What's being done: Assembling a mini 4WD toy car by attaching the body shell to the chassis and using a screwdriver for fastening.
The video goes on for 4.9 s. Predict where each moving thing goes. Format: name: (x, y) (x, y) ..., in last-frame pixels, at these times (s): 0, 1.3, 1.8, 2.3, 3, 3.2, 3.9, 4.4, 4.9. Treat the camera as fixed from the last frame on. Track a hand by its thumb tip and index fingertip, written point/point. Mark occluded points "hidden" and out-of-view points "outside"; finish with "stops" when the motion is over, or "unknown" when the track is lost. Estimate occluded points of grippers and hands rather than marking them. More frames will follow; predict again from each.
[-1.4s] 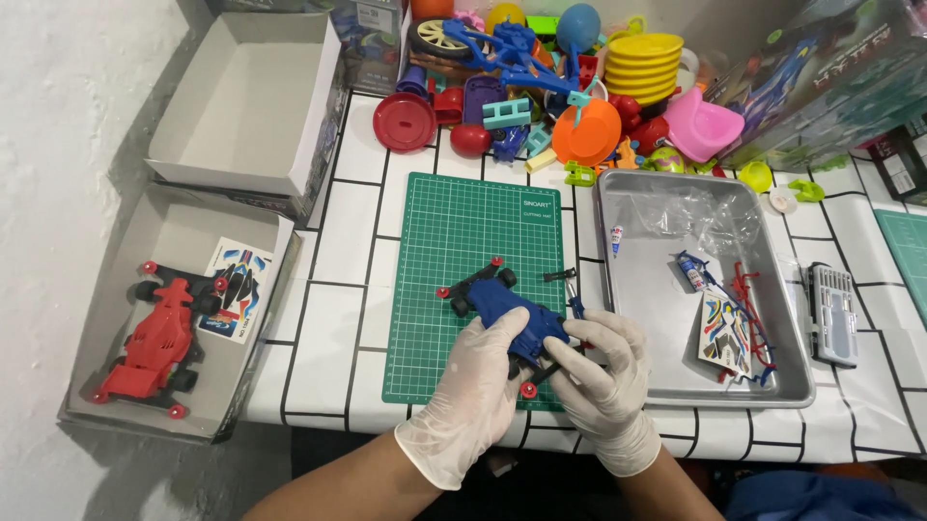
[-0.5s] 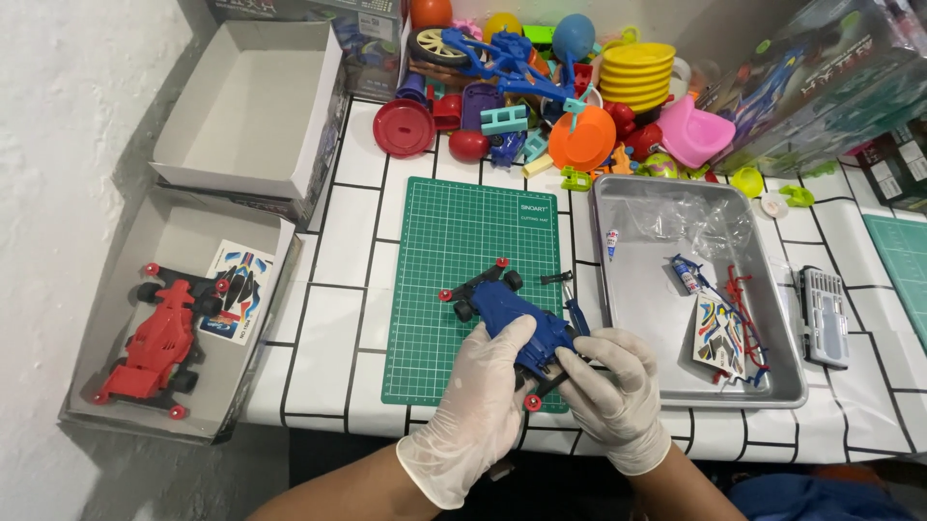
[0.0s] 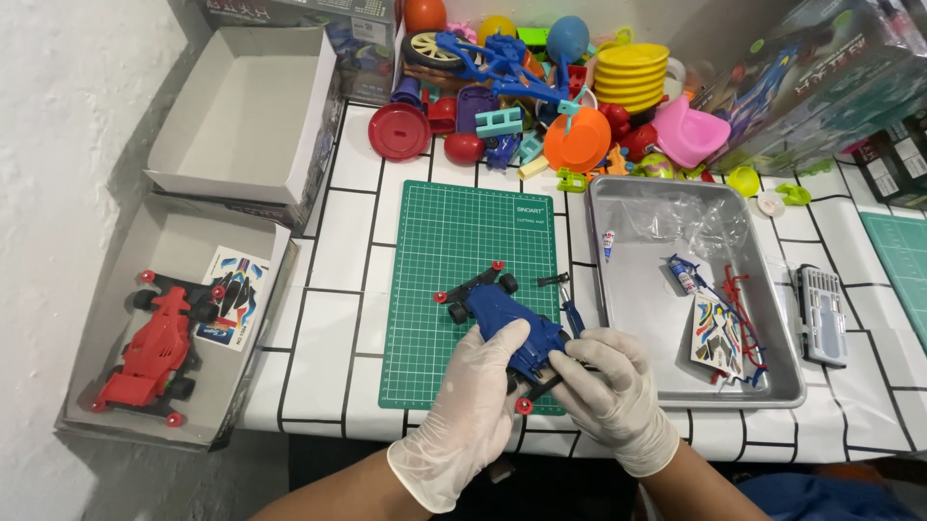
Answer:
black toy car chassis with red rollers: (510, 336) (486, 343) (489, 348) (490, 347) (491, 344) (498, 343) (481, 332) stops
blue car body shell: (514, 326) (492, 340) (495, 345) (496, 344) (496, 335) (502, 332) (486, 327) (488, 332) (493, 332)
left hand: (523, 319)/(530, 319) (517, 365)/(488, 303) (517, 371)/(492, 308) (522, 368)/(497, 307) (509, 346)/(510, 308) (508, 336)/(517, 314) (499, 328)/(497, 295) (516, 353)/(489, 287) (519, 357)/(494, 291)
right hand: (559, 372)/(558, 357) (549, 384)/(527, 362) (544, 389)/(525, 369) (544, 386)/(516, 360) (543, 417)/(518, 376) (594, 425)/(609, 376) (556, 397)/(593, 353) (545, 375)/(515, 336) (548, 375)/(516, 332)

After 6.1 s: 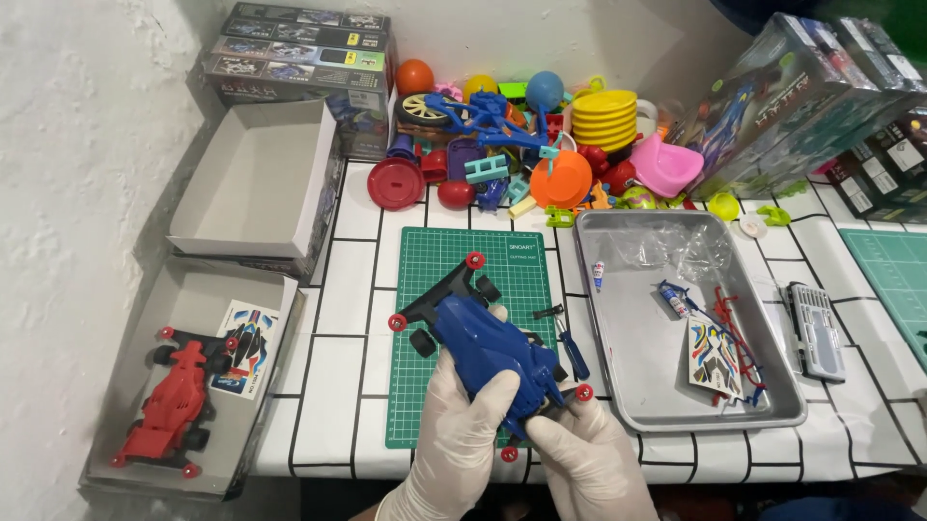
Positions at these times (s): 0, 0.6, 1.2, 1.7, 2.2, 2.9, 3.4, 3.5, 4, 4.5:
black toy car chassis with red rollers: (490, 355) (486, 358) (491, 360) (479, 332) (494, 358) (475, 334) (468, 294) (467, 293) (490, 325) (480, 359)
blue car body shell: (495, 355) (492, 358) (496, 358) (483, 328) (495, 355) (478, 329) (471, 291) (470, 290) (491, 320) (479, 361)
left hand: (511, 371)/(497, 313) (512, 377)/(493, 316) (515, 372)/(496, 313) (482, 318)/(497, 307) (462, 321)/(518, 314) (478, 318)/(485, 314) (472, 294)/(476, 279) (469, 290)/(476, 277) (486, 310)/(498, 305) (479, 335)/(486, 328)
right hand: (531, 419)/(522, 360) (539, 405)/(513, 372) (541, 416)/(536, 376) (560, 393)/(549, 353) (530, 415)/(525, 367) (559, 406)/(559, 369) (542, 408)/(534, 389) (533, 406)/(526, 387) (506, 359)/(522, 315) (488, 362)/(485, 344)

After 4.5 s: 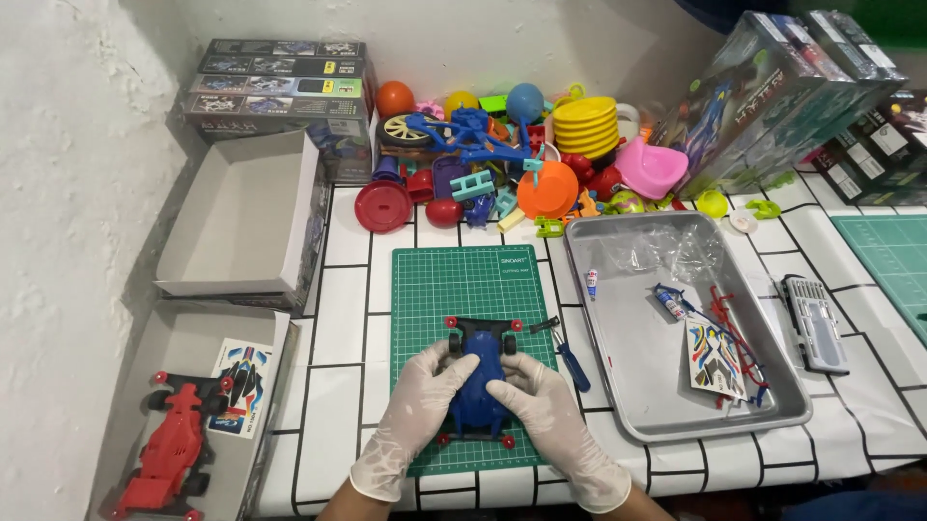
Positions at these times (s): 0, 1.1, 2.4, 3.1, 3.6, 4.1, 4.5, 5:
black toy car chassis with red rollers: (479, 379) (475, 351) (447, 359) (445, 353) (432, 329) (454, 344) (466, 354) (470, 364)
blue car body shell: (479, 381) (478, 347) (453, 358) (450, 352) (439, 328) (455, 332) (462, 335) (467, 344)
long black plastic battery clip: (543, 324) (543, 324) (543, 324) (543, 324) (543, 324) (543, 324) (536, 326) (524, 323)
left hand: (477, 355)/(484, 346) (477, 342)/(484, 310) (458, 356)/(442, 317) (461, 345)/(451, 313) (448, 321)/(445, 297) (449, 310)/(465, 313) (443, 309)/(471, 319) (439, 322)/(482, 329)
right hand: (488, 381)/(485, 362) (526, 408)/(520, 376) (502, 396)/(521, 369) (508, 387)/(509, 375) (530, 371)/(526, 367) (532, 368)/(532, 367) (539, 337)/(537, 323) (533, 324)/(525, 318)

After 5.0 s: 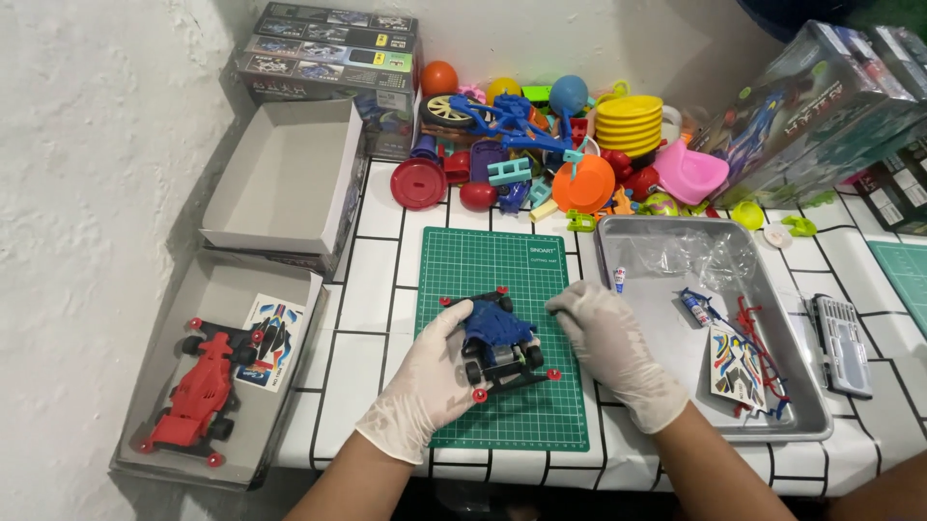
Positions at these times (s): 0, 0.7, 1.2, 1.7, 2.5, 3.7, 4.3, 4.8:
black toy car chassis with red rollers: (497, 344) (518, 360) (478, 311) (473, 321) (459, 349) (517, 376) (518, 373) (529, 380)
blue car body shell: (495, 324) (516, 337) (485, 309) (484, 331) (510, 308) (509, 297) stops
long black plastic battery clip: (552, 311) (582, 381) (570, 343) (527, 343) hidden (512, 363) (517, 365) (537, 370)
left hand: (470, 300)/(510, 312) (493, 311)/(536, 326) (460, 294)/(496, 287) (430, 297)/(488, 297) (459, 339)/(477, 321) (499, 348)/(537, 346) (505, 354)/(531, 343) (518, 359)/(548, 344)
right hand: (557, 315)/(549, 309) (594, 415)/(592, 397) (564, 348)/(562, 349) (518, 359)/(519, 358) (537, 322)/(540, 331) (518, 370)/(511, 366) (529, 380)/(527, 354) (549, 382)/(549, 358)

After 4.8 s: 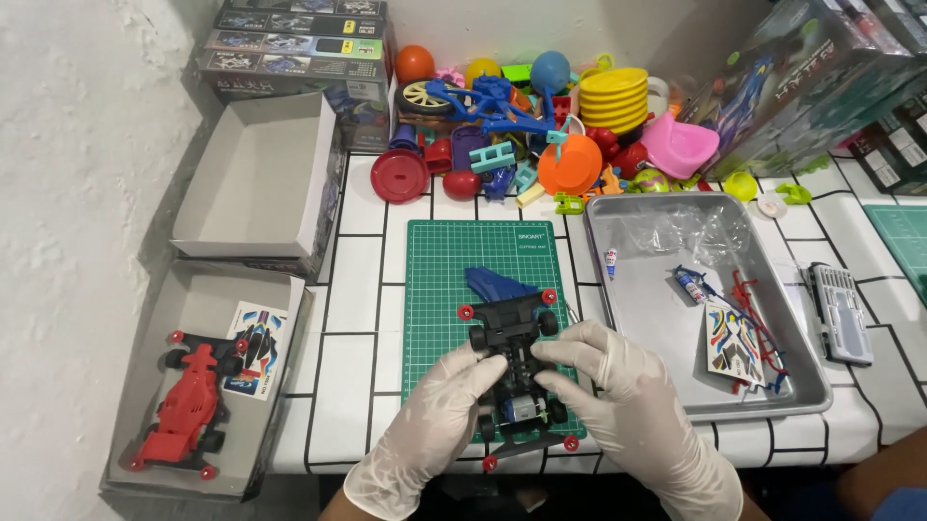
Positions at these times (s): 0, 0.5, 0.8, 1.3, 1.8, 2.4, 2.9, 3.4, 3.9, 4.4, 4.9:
black toy car chassis with red rollers: (517, 373) (519, 376) (515, 379) (514, 379) (526, 365) (516, 390) (459, 371) (445, 358) (460, 340) (494, 351) (494, 348)
blue car body shell: (497, 285) (497, 285) (497, 285) (497, 285) (497, 285) (497, 285) (497, 285) (499, 290) (521, 330) (510, 357) (508, 351)
long black plastic battery clip: (519, 368) (528, 371) (525, 375) (523, 379) (528, 366) (517, 389) hidden hidden hidden hidden hidden
left hand: (504, 354)/(535, 335) (531, 368)/(544, 350) (531, 368)/(550, 347) (514, 367)/(541, 352) (511, 351)/(553, 343) (515, 382)/(529, 368) (438, 366)/(443, 350) (416, 351)/(449, 320) (435, 328)/(477, 310) (478, 351)/(501, 323) (469, 338)/(502, 312)
right hand: (539, 374)/(537, 350) (546, 381)/(543, 358) (549, 382)/(545, 345) (548, 368)/(534, 340) (546, 374)/(536, 366) (528, 381)/(519, 371) (526, 336)/(544, 282) (500, 325)/(515, 266) (520, 376)/(535, 298) (509, 407)/(524, 329) (504, 405)/(525, 328)

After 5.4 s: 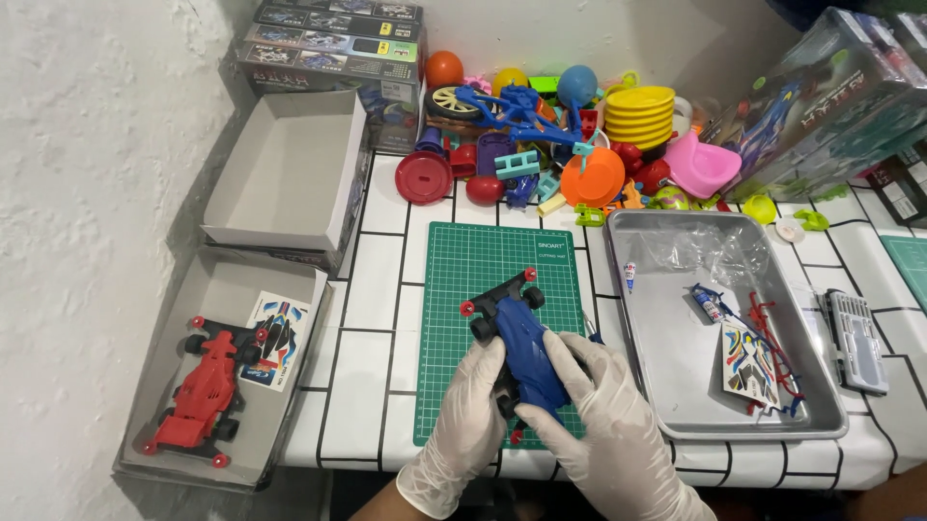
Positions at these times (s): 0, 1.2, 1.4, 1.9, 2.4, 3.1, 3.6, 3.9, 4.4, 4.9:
black toy car chassis with red rollers: (517, 350) (508, 345) (507, 346) (506, 342) (505, 338) (502, 335) (489, 329) (494, 332) (482, 328) (495, 338)
blue car body shell: (530, 353) (517, 341) (513, 338) (509, 337) (507, 330) (504, 328) (492, 324) (498, 326) (485, 325) (497, 336)
small black body lock clip: hidden hidden hidden hidden hidden hidden hidden (551, 368) (527, 389) (531, 383)
left hand: (500, 352)/(522, 320) (512, 341)/(524, 311) (503, 332)/(510, 307) (512, 337)/(515, 312) (522, 340)/(525, 313) (517, 335)/(524, 318) (503, 330)/(509, 308) (501, 329)/(508, 317) (492, 324)/(503, 310) (505, 331)/(514, 320)
right hand: (522, 410)/(550, 334) (531, 402)/(535, 325) (556, 387)/(530, 351) (547, 390)/(526, 355) (549, 382)/(525, 350) (550, 380)/(530, 344) (549, 367)/(557, 336) (553, 369)/(548, 334) (527, 394)/(531, 362) (535, 392)/(545, 353)

